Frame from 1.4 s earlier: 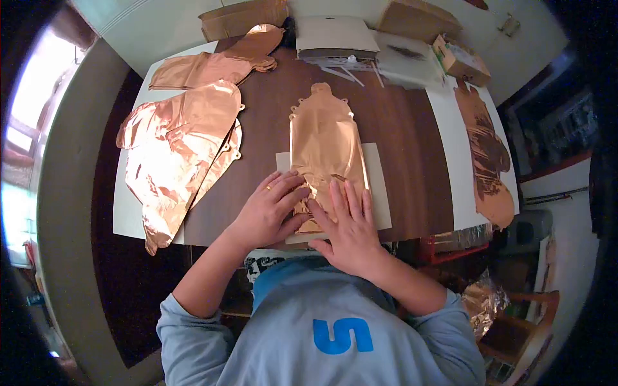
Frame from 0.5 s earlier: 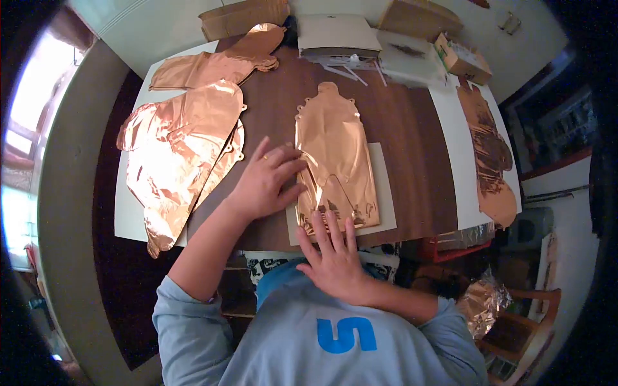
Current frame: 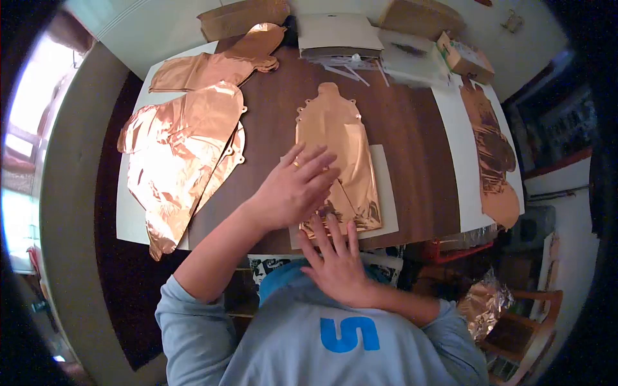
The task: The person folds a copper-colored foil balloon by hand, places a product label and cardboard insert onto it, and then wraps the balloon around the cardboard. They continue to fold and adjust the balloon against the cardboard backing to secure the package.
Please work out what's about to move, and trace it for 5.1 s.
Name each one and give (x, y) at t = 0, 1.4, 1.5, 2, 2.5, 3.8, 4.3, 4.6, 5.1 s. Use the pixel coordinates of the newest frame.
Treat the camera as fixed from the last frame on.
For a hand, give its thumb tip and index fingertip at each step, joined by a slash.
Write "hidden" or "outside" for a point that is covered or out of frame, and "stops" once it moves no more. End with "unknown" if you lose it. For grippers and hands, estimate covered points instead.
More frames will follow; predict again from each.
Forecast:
copper foil balloon: (338, 159) (339, 165) (335, 163) (330, 167) (330, 173) (325, 169) (331, 170) (331, 175) (336, 177)
left hand: (324, 193)/(335, 172) (329, 143)/(333, 117) (316, 173)/(321, 150) (305, 251)/(313, 230) (306, 256)/(301, 245) (311, 263)/(314, 255) (311, 262)/(309, 250) (311, 261)/(312, 244) (308, 261)/(317, 251)
right hand: (304, 272)/(301, 234) (329, 258)/(333, 215) (330, 258)/(336, 214) (327, 259)/(322, 231) (324, 255)/(319, 236) (326, 253)/(322, 242) (326, 256)/(321, 245) (344, 255)/(345, 242) (386, 247)/(386, 234)

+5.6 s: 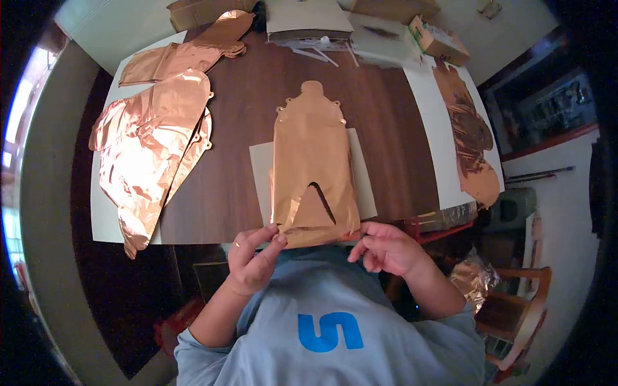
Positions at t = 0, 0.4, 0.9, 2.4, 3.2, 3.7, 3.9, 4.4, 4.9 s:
copper foil balloon: (312, 162) (314, 157) (313, 152) (317, 143) (317, 136) (307, 131) stops
left hand: (276, 244)/(284, 238) (273, 238)/(266, 221) (278, 234)/(277, 221) (298, 220)/(292, 214) (289, 209)/(289, 206) (284, 202)/(284, 206) (284, 202)/(281, 207) (281, 203)/(273, 203) (271, 205)/(269, 201)
right hand: (363, 238)/(349, 236) (366, 217)/(357, 218) (365, 209)/(358, 209) (365, 199)/(360, 202) (364, 190)/(361, 199) (363, 182)/(361, 187) (357, 185)/(364, 191) (354, 190)/(361, 191) (352, 189)/(349, 194)

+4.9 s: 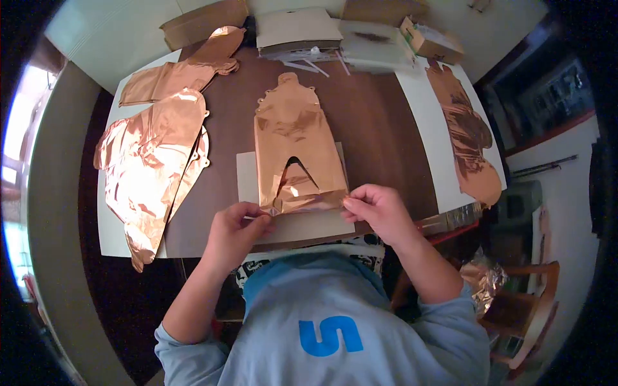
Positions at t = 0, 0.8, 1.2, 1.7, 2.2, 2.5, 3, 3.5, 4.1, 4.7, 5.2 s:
copper foil balloon: (296, 145) (292, 142) (292, 143) (296, 146) (302, 146) (310, 148) (318, 151) (293, 197) (294, 197) (291, 194) (293, 183)
left hand: (267, 218)/(267, 215) (270, 221)/(271, 213) (268, 221)/(270, 216) (269, 216)/(267, 219) (272, 214)/(261, 206) (279, 223)/(265, 183) (273, 222)/(254, 177) (250, 228)/(243, 205) (270, 248)/(272, 224) (273, 252)/(275, 229) (278, 251)/(276, 224)
right hand: (346, 199)/(345, 204) (339, 196)/(340, 201) (339, 199)/(345, 201) (344, 204)/(350, 205) (343, 208)/(352, 208) (338, 219)/(348, 217) (330, 221)/(331, 201) (319, 244)/(312, 251) (336, 242)/(348, 251) (327, 246)/(321, 217) (326, 243)/(321, 212)

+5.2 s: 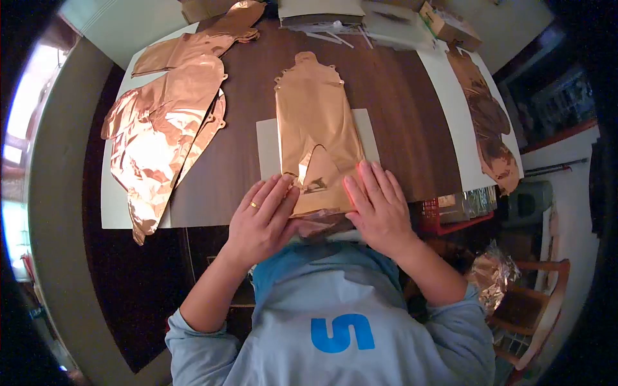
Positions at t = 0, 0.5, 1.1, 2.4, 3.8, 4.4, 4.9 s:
copper foil balloon: (317, 145) (320, 143) (323, 138) (342, 147) (337, 123) (333, 118) (340, 125)
left hand: (297, 221)/(296, 188) (297, 227)/(297, 203) (295, 227)/(302, 208) (306, 234)/(315, 221) (300, 211)/(318, 189) (356, 194)/(370, 166) (326, 97)/(333, 67)
right hand: (349, 215)/(347, 178) (357, 225)/(355, 187) (365, 210)/(358, 186) (372, 235)/(365, 210) (385, 191)/(380, 166) (334, 224)/(316, 199) (341, 224)/(317, 197)

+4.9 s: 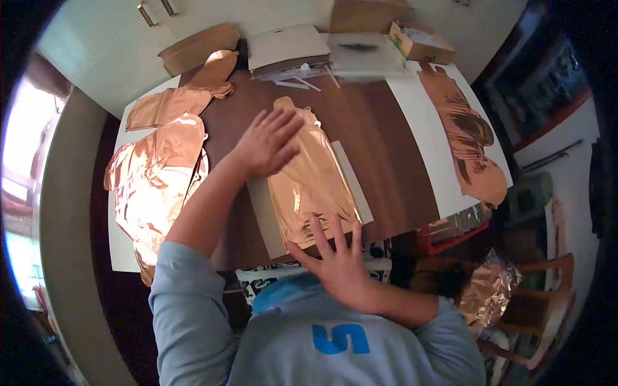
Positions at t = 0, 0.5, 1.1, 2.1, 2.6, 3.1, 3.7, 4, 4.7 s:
copper foil balloon: (308, 176) (300, 174) (304, 185) (308, 182) (307, 179) (307, 179) (317, 197) (325, 228) (327, 268)
square cardboard insert: (309, 200) (309, 200) (305, 216) (359, 200) (324, 223) (324, 223) (329, 235) (334, 265) (331, 303)
left hand: (295, 149)/(299, 118) (337, 251)/(321, 205) (313, 261)/(314, 228) (315, 247)/(315, 224) (336, 263)/(333, 225) (282, 256)/(270, 236) (303, 272)/(307, 272) (303, 303)/(309, 302) (301, 288)/(289, 270)
right hand: (318, 264)/(292, 244) (371, 190)/(369, 173) (346, 177)/(347, 160) (397, 155)/(394, 156) (364, 163)/(365, 149) (298, 247)/(283, 203) (371, 227)/(383, 214) (384, 264)/(377, 251) (369, 270)/(362, 248)

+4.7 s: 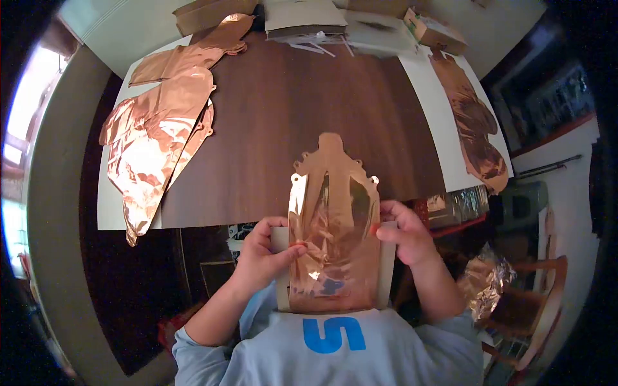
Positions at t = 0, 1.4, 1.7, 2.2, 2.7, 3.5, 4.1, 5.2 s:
copper foil balloon: (333, 227) (329, 284) (324, 198) (333, 189) (326, 198) (322, 197) (327, 186) (323, 166)
square cardboard insert: (334, 268) (330, 284) (328, 204) (329, 195) (327, 203) (322, 198) (330, 190) (323, 176)
left hand: (303, 248)/(291, 227) (271, 268)/(258, 264) (286, 167)/(265, 153) (329, 176)/(327, 146) (328, 159)/(326, 143) (360, 160)/(333, 143) (318, 143)/(313, 145) (329, 189)/(320, 142)
right hand: (379, 230)/(370, 209) (379, 246)/(374, 235) (348, 158)/(352, 158) (396, 200)/(409, 193) (369, 222)/(365, 223) (365, 218)/(360, 214) (374, 213)/(368, 212) (384, 188)/(398, 171)

